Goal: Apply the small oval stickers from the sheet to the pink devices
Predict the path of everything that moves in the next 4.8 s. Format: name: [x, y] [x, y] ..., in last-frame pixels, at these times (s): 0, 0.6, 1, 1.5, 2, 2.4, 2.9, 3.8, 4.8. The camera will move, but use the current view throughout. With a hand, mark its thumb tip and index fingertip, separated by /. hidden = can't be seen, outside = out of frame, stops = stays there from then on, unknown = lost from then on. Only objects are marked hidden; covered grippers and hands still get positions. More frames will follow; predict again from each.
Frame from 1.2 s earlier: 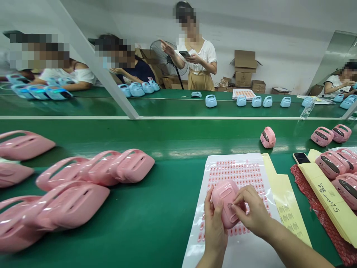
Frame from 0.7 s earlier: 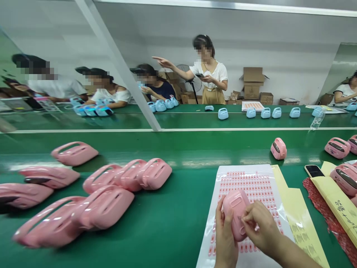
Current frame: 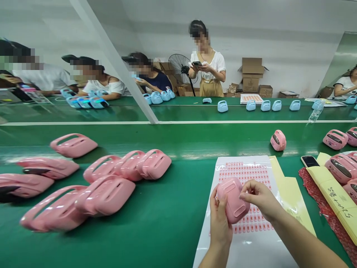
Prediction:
pink plastic device with handle: [233, 199] [231, 199] [232, 198] [232, 198] [231, 198] [231, 198] [232, 199] [220, 200] [222, 199]
left hand: [224, 190]/[220, 186] [220, 189]/[218, 186] [223, 191]/[218, 185] [224, 190]/[218, 184] [223, 191]/[217, 185] [222, 190]/[216, 185] [227, 195]/[224, 186] [202, 205]/[211, 194] [209, 201]/[219, 186]
right hand: [238, 196]/[243, 196] [250, 189]/[254, 183] [237, 197]/[244, 184] [238, 198]/[243, 184] [238, 197]/[243, 184] [241, 198]/[241, 183] [229, 214]/[241, 176] [238, 160]/[238, 154] [233, 192]/[243, 180]

